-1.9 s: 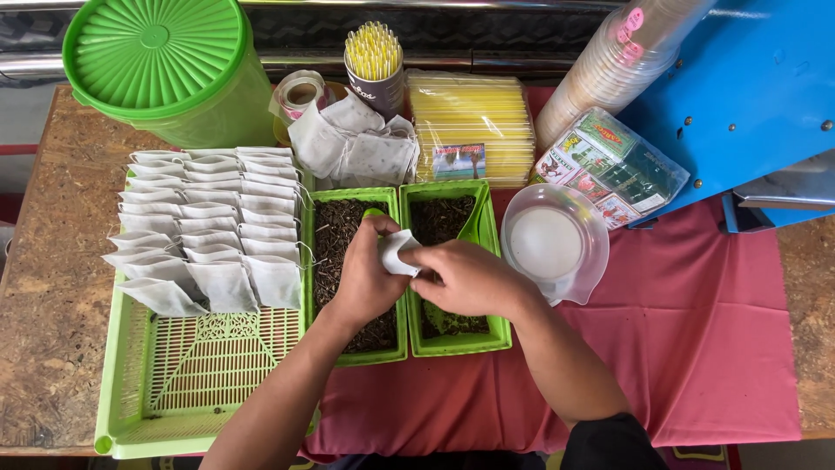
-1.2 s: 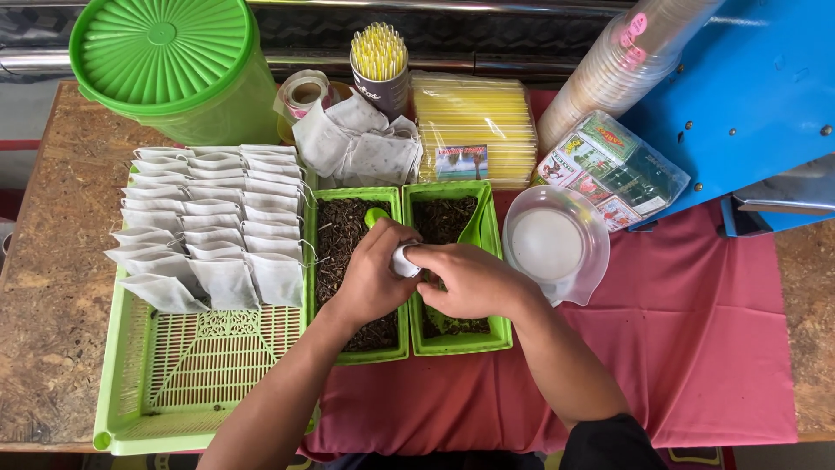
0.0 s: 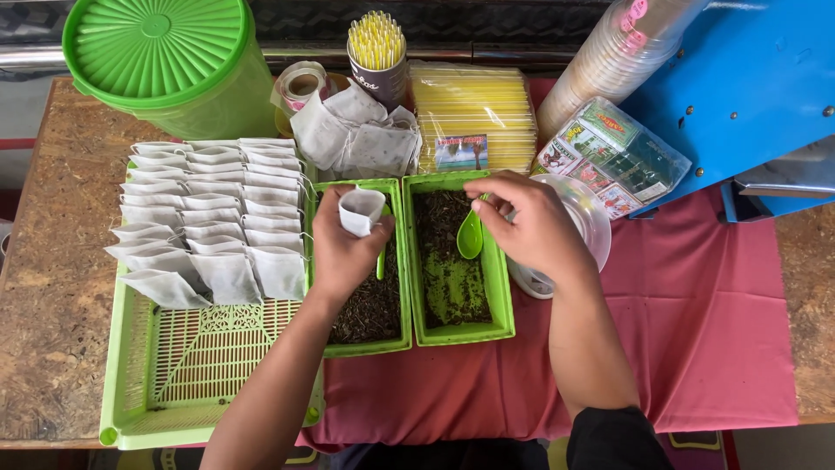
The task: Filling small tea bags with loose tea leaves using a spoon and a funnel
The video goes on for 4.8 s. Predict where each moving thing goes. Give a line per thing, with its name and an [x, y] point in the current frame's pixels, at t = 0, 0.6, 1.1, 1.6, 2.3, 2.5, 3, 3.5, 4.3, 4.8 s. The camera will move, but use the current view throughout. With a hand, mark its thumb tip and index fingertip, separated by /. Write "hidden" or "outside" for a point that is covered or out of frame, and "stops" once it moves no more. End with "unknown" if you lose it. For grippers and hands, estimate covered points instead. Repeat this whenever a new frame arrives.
white tea bag: [360, 213] [342, 204] [360, 226] [382, 239] [411, 254] [413, 253] [412, 248] [412, 249] stops
green plastic spoon: [474, 226] [474, 226] [462, 242] [469, 228] [432, 278] [432, 278] [430, 277] [462, 272] [457, 208] [451, 215]
left hand: [388, 226]/[366, 203] [359, 212]/[338, 186] [381, 236]/[368, 213] [397, 247]/[390, 226] [410, 270]/[420, 235] stops
right hand: [479, 205]/[464, 189] [398, 252]/[376, 234] [453, 219]/[442, 221] [486, 203]/[481, 211] [445, 264]/[453, 250] [434, 284]/[437, 276] [435, 287]/[430, 286] [463, 271]/[469, 277] [464, 216]/[463, 207] [461, 223]/[460, 209]

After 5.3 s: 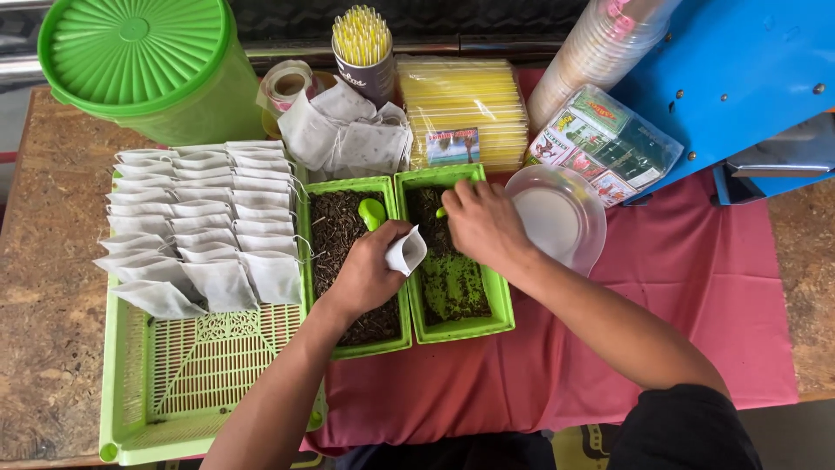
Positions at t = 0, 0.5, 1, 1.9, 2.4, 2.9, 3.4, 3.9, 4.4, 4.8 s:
white tea bag: [406, 252] [405, 253] [404, 252] [404, 251] [404, 252] [404, 251] [401, 248] [391, 218] [408, 221] [405, 229]
green plastic spoon: [442, 213] [463, 220] [448, 226] [438, 224] [439, 221] [441, 219] [448, 218] [473, 213] [497, 211] [483, 211]
left hand: [405, 265]/[415, 232] [404, 267]/[414, 234] [404, 266]/[414, 233] [407, 264]/[413, 235] [408, 263]/[414, 235] [408, 262]/[413, 236] [412, 261]/[410, 235] [421, 244]/[398, 203] [431, 240]/[402, 207] [422, 241]/[402, 219]
right hand: [453, 212]/[448, 201] [462, 228]/[468, 227] [444, 219]/[449, 225] [436, 234]/[435, 230] [438, 221]/[447, 220] [446, 224]/[453, 225] [459, 226]/[457, 223] [492, 213]/[482, 218] [517, 207]/[509, 212] [503, 205]/[495, 209]

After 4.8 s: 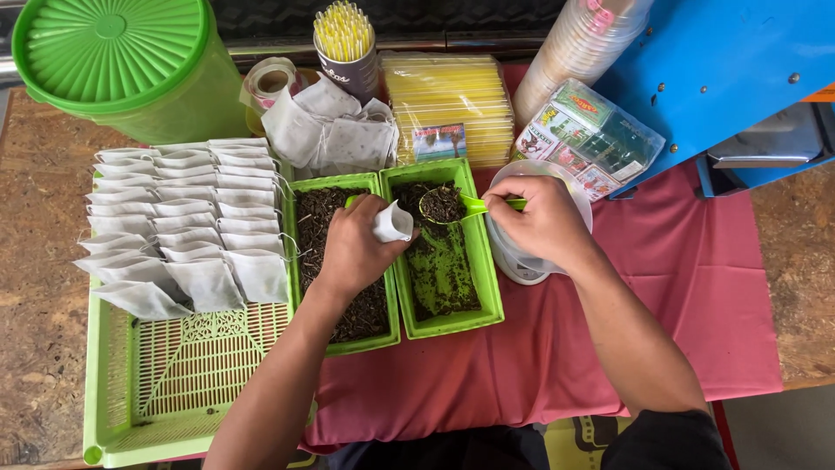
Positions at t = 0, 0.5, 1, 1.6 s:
green plastic spoon: [470, 205] [444, 214] [428, 208] [425, 194]
right hand: [489, 199]/[481, 203] [459, 207]/[458, 212] [429, 210]/[421, 204] [431, 175]/[427, 189]

